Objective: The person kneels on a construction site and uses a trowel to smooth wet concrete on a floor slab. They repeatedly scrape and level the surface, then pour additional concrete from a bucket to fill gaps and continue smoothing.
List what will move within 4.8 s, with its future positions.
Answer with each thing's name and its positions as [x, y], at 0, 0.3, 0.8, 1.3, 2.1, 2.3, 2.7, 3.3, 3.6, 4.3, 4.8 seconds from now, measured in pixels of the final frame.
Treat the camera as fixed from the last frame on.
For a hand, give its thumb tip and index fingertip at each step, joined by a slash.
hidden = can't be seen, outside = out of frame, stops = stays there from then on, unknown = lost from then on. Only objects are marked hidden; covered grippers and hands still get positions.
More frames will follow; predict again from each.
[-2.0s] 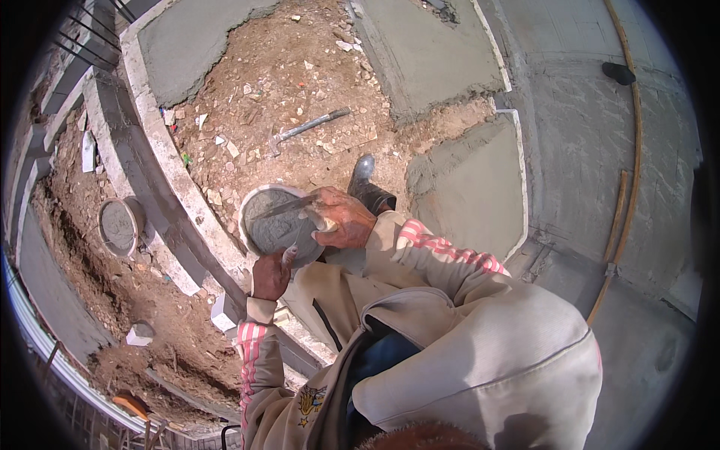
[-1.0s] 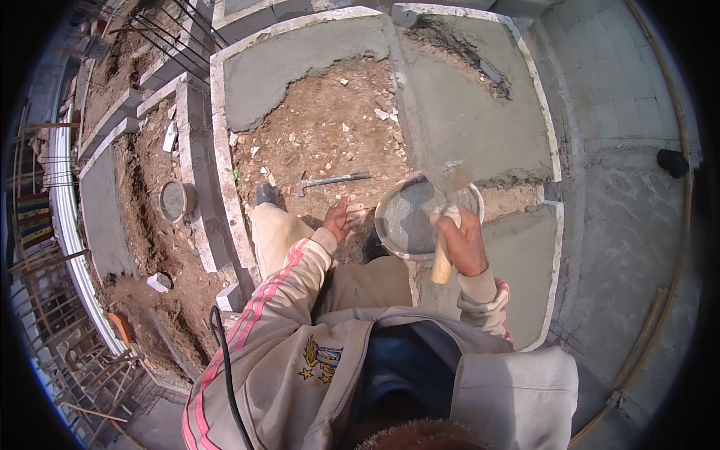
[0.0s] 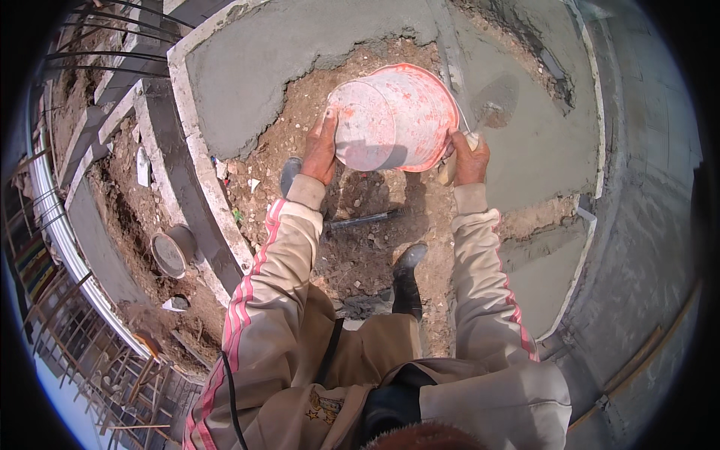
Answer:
steel trowel with wooden handle: [477, 126] [467, 185] [476, 191] [392, 112] [412, 135] [464, 218] [445, 259] [120, 220] [112, 199] [148, 262] [168, 250]
cement-stained orange plastic bucket: [390, 119] [433, 130] [431, 138] [331, 121] [331, 147] [356, 229] [464, 287] [144, 238] [132, 213] [138, 216] [138, 216]
cement-stained orange plastic bucket: [172, 252] [172, 252] [172, 252] [172, 252] [172, 252] [172, 252] [172, 252] [172, 252] [172, 252] [169, 256] [196, 248]
left hand: [335, 111]/[346, 107] [406, 121]/[400, 100] [393, 134]/[391, 101] [292, 123]/[287, 112] [275, 173]/[266, 161] [285, 267]/[272, 246] [353, 345]/[335, 320] [277, 254]/[274, 241] [235, 243]/[234, 230] [227, 271]/[243, 254] [275, 302]/[292, 281]
right hand: [456, 134]/[458, 136] [478, 153]/[475, 151] [486, 154]/[480, 147] [386, 115]/[388, 116] [394, 158]/[398, 154] [442, 243]/[450, 236] [449, 291]/[451, 284] [139, 231]/[140, 223] [127, 209]/[123, 193] [151, 272]/[155, 267] [175, 272]/[180, 265]

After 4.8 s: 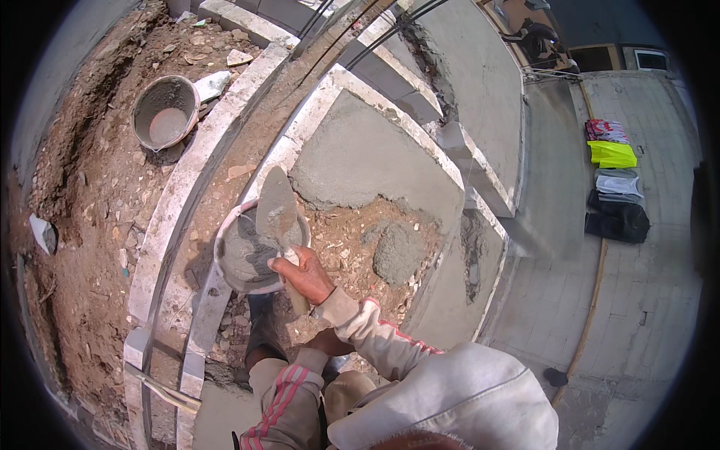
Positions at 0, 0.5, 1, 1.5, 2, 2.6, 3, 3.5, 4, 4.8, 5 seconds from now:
steel trowel with wooden handle: [281, 231] [456, 324] [508, 344] [450, 280] [421, 309] [459, 205] [324, 208] [332, 140] [163, 71] [360, 230] [381, 290]
cement-stained orange plastic bucket: [259, 247] [375, 317] [400, 343] [389, 274] [392, 283] [396, 242] [278, 221] [257, 174] [165, 97] [162, 112] [162, 112]
left hand: [369, 346]/[367, 334] [352, 355]/[345, 351] [374, 326]/[387, 324] [373, 280]/[370, 272] [403, 293]/[396, 271] [410, 293]/[404, 254] [257, 230]/[246, 227] [243, 277]/[243, 264] [315, 261]/[299, 250] [354, 294]/[344, 280] [365, 312]/[357, 299]
right hand: [271, 261]/[269, 256] [447, 352]/[443, 352] [496, 364]/[492, 363] [439, 281]/[438, 277] [426, 289]/[422, 285] [419, 245]/[412, 244] [318, 213]/[319, 214] [310, 173]/[315, 171] [150, 89]/[159, 69] [356, 252]/[361, 243] [375, 301]/[376, 300]

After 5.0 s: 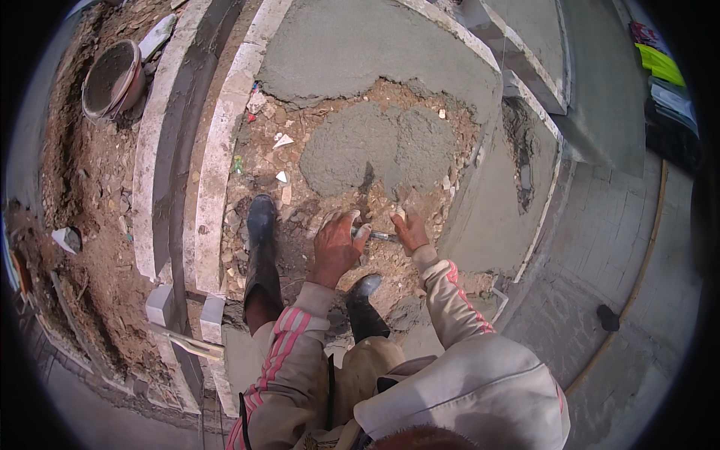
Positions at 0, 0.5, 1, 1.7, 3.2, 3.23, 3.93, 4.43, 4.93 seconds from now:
steel trowel with wooden handle: [401, 198] [395, 179] [399, 180] [445, 163] [466, 178] [463, 181] [456, 178] [452, 179] [371, 156]
left hand: [366, 230]/[354, 212] [387, 250]/[379, 234] [370, 233]/[358, 221] [378, 241]/[370, 227] [375, 228]/[374, 216] [375, 229]/[374, 217] [380, 235]/[376, 223] [378, 236]/[373, 223] [368, 228]/[365, 216]
right hand: [392, 214]/[396, 213] [384, 194]/[388, 195] [389, 199]/[394, 197] [435, 175]/[439, 175] [458, 187]/[462, 190] [454, 190]/[457, 192] [451, 189]/[451, 184] [444, 190]/[448, 189] [368, 166]/[370, 165]

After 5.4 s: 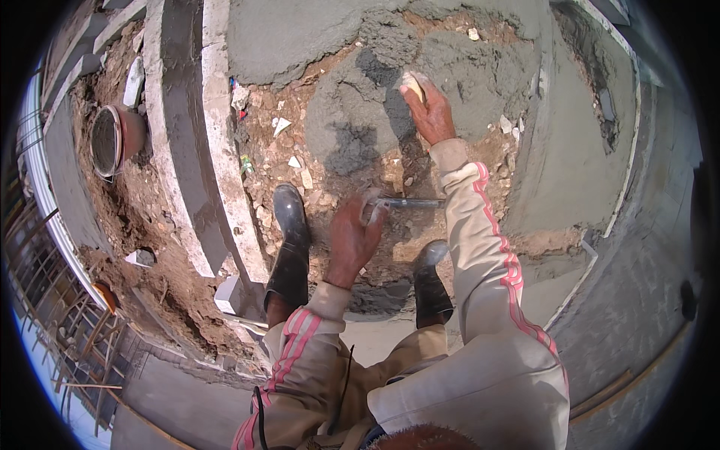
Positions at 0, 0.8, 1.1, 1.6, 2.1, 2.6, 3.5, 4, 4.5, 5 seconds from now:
steel trowel with wooden handle: [399, 65] [360, 143] [416, 80] [442, 73] [336, 115] [384, 84] [367, 136] [358, 181] [344, 173] [352, 172]
left hand: [383, 209]/[375, 194] [381, 213]/[371, 199] [382, 212]/[375, 195] [387, 211]/[378, 195] [381, 210]/[371, 195] [374, 204]/[364, 190] [367, 205]/[357, 188] [392, 220]/[380, 206] stops
right hand: [405, 90]/[412, 77] [368, 156]/[377, 156] [423, 96]/[427, 95] [443, 102]/[453, 91] [354, 120]/[367, 120] [410, 89]/[395, 100] [379, 146]/[392, 136] [379, 198]/[381, 192] [370, 176]/[366, 178] [369, 189]/[368, 181]

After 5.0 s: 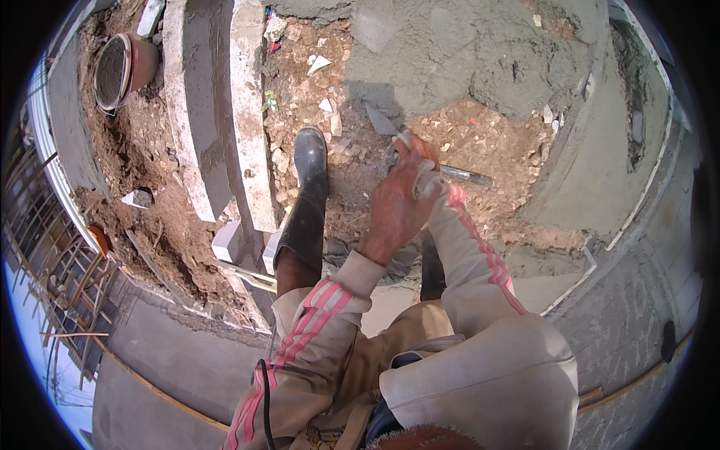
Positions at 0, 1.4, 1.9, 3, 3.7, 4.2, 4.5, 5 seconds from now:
steel trowel with wooden handle: [386, 126] [423, 113] [515, 64] [388, 69] [455, 19] [422, 8] [370, 47] outside
left hand: [439, 184]/[426, 170] [442, 184]/[431, 168] [441, 188]/[434, 167] [428, 169]/[422, 149] [430, 166]/[423, 144] [426, 163]/[415, 146] [416, 163]/[406, 147] [408, 167]/[396, 152]
right hand: [401, 147]/[401, 138] [424, 133]/[428, 133] [522, 67]/[511, 69] [398, 84]/[407, 85] [470, 35]/[475, 46] [428, 13]/[429, 27] [384, 56]/[393, 56] outside

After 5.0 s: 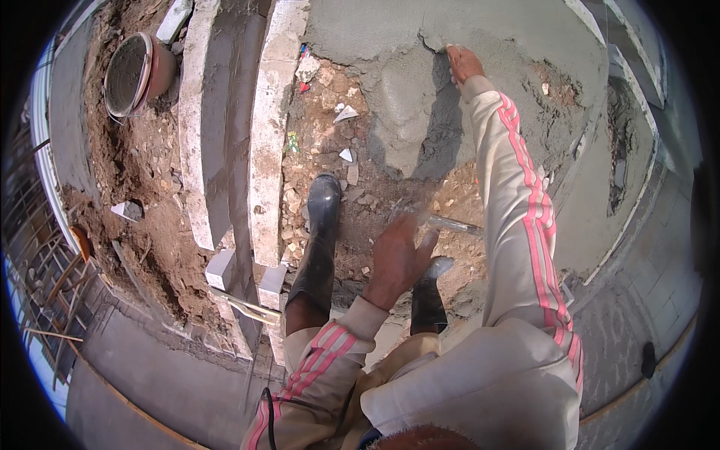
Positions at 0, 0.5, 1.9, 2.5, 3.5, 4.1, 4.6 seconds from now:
steel trowel with wooden handle: [440, 40] [402, 122] [393, 58] [434, 169] [504, 161] [547, 164] [544, 161]
left hand: [433, 232]/[424, 218] [438, 238]/[427, 221] [441, 242]/[428, 226] [447, 251]/[439, 235] [450, 253]/[447, 238] [445, 256]/[443, 241] [443, 257]/[444, 244]
right hand: [451, 47]/[449, 61] [421, 139]/[427, 137] [405, 64]/[412, 56] [447, 183]/[455, 174] [508, 175]/[516, 175] [545, 172]/[544, 177] [550, 171]/[544, 178]

